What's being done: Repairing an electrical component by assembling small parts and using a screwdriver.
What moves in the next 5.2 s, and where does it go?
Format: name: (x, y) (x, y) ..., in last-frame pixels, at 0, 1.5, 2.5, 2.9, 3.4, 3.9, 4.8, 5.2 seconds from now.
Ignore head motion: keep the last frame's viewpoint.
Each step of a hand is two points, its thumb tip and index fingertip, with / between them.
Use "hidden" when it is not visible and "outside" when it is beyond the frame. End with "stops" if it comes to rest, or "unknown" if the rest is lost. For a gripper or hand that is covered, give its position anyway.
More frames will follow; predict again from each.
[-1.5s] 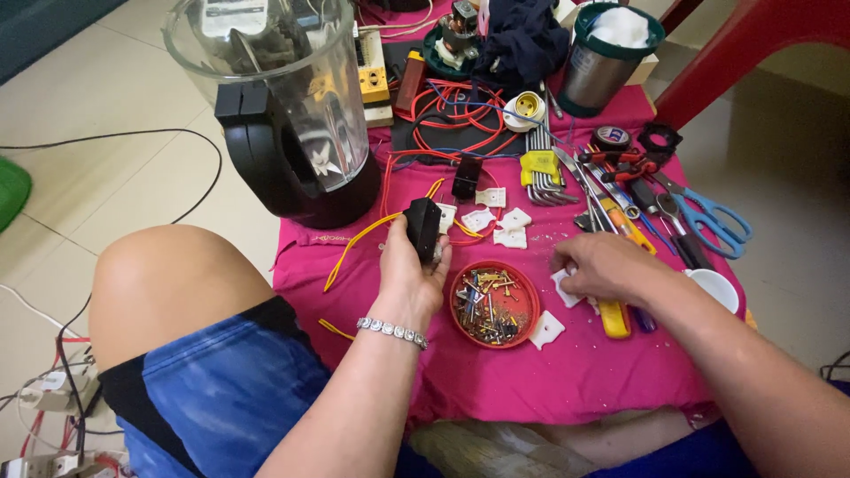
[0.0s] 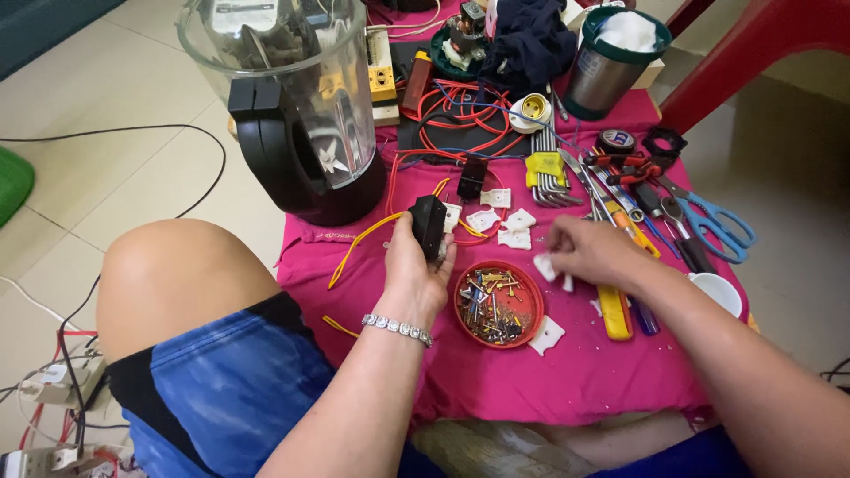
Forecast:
black electrical component with yellow wires: (428, 226) (431, 228) (459, 216) (465, 220) (469, 226) (463, 228) (455, 226) (454, 221)
white plastic plate piece: (546, 267) (520, 217) hidden hidden hidden hidden hidden hidden
white plastic plate piece: (596, 307) (605, 299) (513, 211) hidden hidden hidden hidden hidden
small grey cotton wad: hidden hidden (476, 238) (496, 208) (483, 197) (469, 218) (458, 238) (461, 230)
yellow-handled screwdriver: (612, 304) (642, 244) stops
left hand: (408, 211)/(425, 227) (411, 214)/(425, 223) (436, 199)/(462, 215) (443, 196)/(461, 221) (454, 200)/(479, 227) (454, 197)/(475, 218) (437, 198)/(469, 217) (432, 206)/(461, 221)
right hand: (550, 267)/(551, 252) (619, 306)/(599, 284) (475, 248)/(480, 235) (499, 211)/(503, 202) (491, 200)/(491, 193) (474, 219)/(469, 208) (464, 244)/(459, 232) (468, 234)/(459, 224)

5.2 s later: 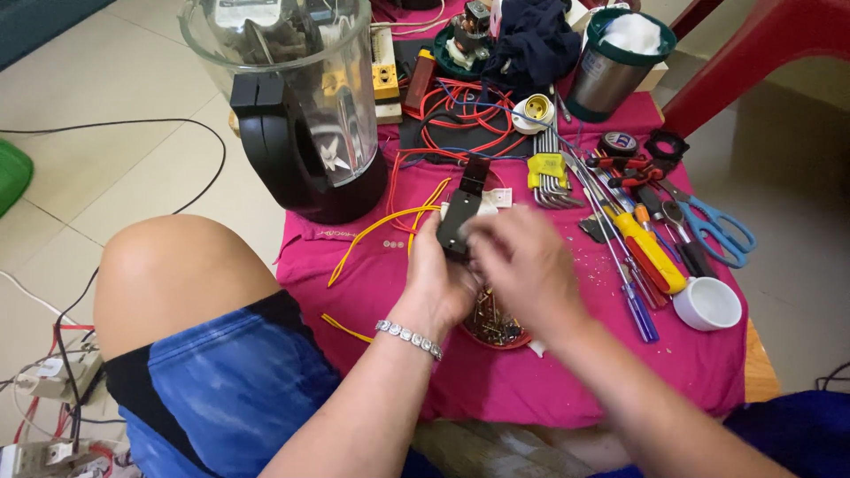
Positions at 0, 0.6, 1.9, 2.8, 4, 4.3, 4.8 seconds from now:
black electrical component with yellow wires: (458, 223) (463, 218) (459, 227) (452, 221) (476, 222) (468, 226) (459, 224)
small grey cotton wad: (466, 232) (472, 236) (460, 222) (464, 231) (507, 177) (476, 197) (472, 214)
left hand: (436, 207)/(465, 223) (437, 192)/(470, 217) (448, 196)/(483, 212) (428, 189)/(462, 207) (463, 187)/(480, 204) (450, 190)/(468, 204) (436, 189)/(457, 203)
right hand: (473, 237)/(464, 226) (477, 241)/(473, 231) (464, 227)/(462, 211) (471, 233)/(464, 222) (516, 182)/(513, 175) (483, 201)/(482, 194) (477, 219)/(475, 214)

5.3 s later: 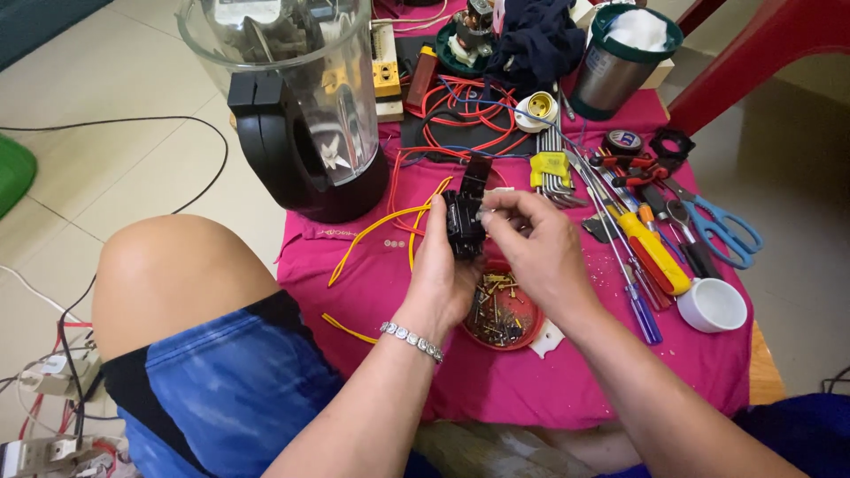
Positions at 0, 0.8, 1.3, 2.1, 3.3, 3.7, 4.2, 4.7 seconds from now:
black electrical component with yellow wires: (464, 224) (476, 222) (476, 223) (484, 221) (488, 229) (468, 227) (478, 232) (482, 231)
small grey cotton wad: (482, 214) (486, 201) (489, 204) (512, 182) (499, 200) (528, 196) (484, 208) (486, 198)
left hand: (439, 189)/(465, 205) (467, 190)/(480, 187) (467, 193)/(480, 188) (483, 195)/(490, 182) (516, 239)/(499, 204) (447, 198)/(461, 203) (461, 198)/(468, 205) (466, 200)/(462, 190)
right hand: (486, 218)/(483, 204) (490, 205)/(491, 196) (492, 207)/(496, 196) (517, 187)/(519, 174) (511, 199)/(507, 195) (534, 195)/(531, 186) (489, 213)/(489, 206) (495, 206)/(494, 198)

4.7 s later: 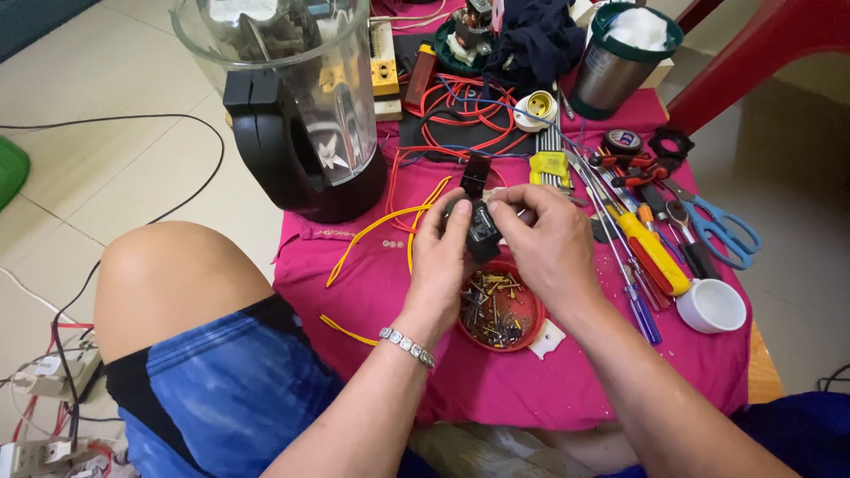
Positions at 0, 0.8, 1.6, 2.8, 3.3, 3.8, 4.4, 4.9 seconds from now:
black electrical component with yellow wires: (482, 231) (476, 231) (445, 240) (455, 239) (463, 223) (460, 233) (466, 227) (460, 238)
small grey cotton wad: (487, 198) (488, 196) (448, 231) (468, 245) (478, 266) (477, 241) (484, 256) (467, 251)
left hand: (467, 200)/(462, 189) (447, 200)/(477, 213) (419, 201)/(444, 216) (439, 202)/(426, 219) (468, 203)/(457, 192) (450, 193)/(430, 208) (462, 198)/(447, 200) (468, 201)/(433, 230)
right hand: (496, 207)/(495, 198) (493, 201)/(490, 194) (453, 239)/(450, 228) (475, 254)/(475, 245) (482, 260)/(479, 262) (481, 239)/(481, 239) (490, 253)/(486, 259) (470, 264)/(473, 252)

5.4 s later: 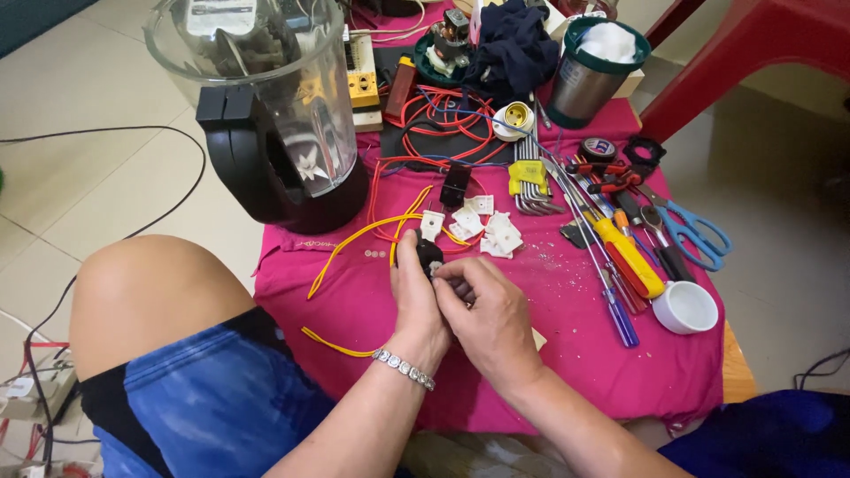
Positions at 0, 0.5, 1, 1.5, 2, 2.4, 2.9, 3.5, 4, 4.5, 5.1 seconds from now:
black electrical component with yellow wires: (429, 258) (439, 253) (458, 249) (461, 260) (460, 260) (450, 258) (449, 249) (437, 247) (424, 235) (421, 236) (414, 240)
small grey cotton wad: (436, 270) (457, 255) (475, 235) (475, 231) (463, 237) (452, 242) (466, 230) (448, 231) (443, 218) (430, 235) (422, 262)
left hand: (417, 231)/(422, 252) (424, 216)/(437, 231) (444, 210)/(464, 234) (448, 222)/(466, 239) (441, 221)/(461, 242) (445, 212)/(464, 231) (436, 210)/(457, 233) (423, 216)/(457, 229) (407, 210)/(453, 206) (410, 221)/(453, 209) (401, 228)/(437, 217)
right hand: (438, 283)/(437, 276) (462, 264)/(458, 252) (480, 237)/(476, 228) (482, 237)/(481, 229) (475, 233)/(474, 226) (458, 249)/(455, 242) (474, 239)/(471, 230) (455, 238)/(451, 232) (448, 232)/(446, 222) (433, 247)/(436, 240) (423, 275)/(425, 269)

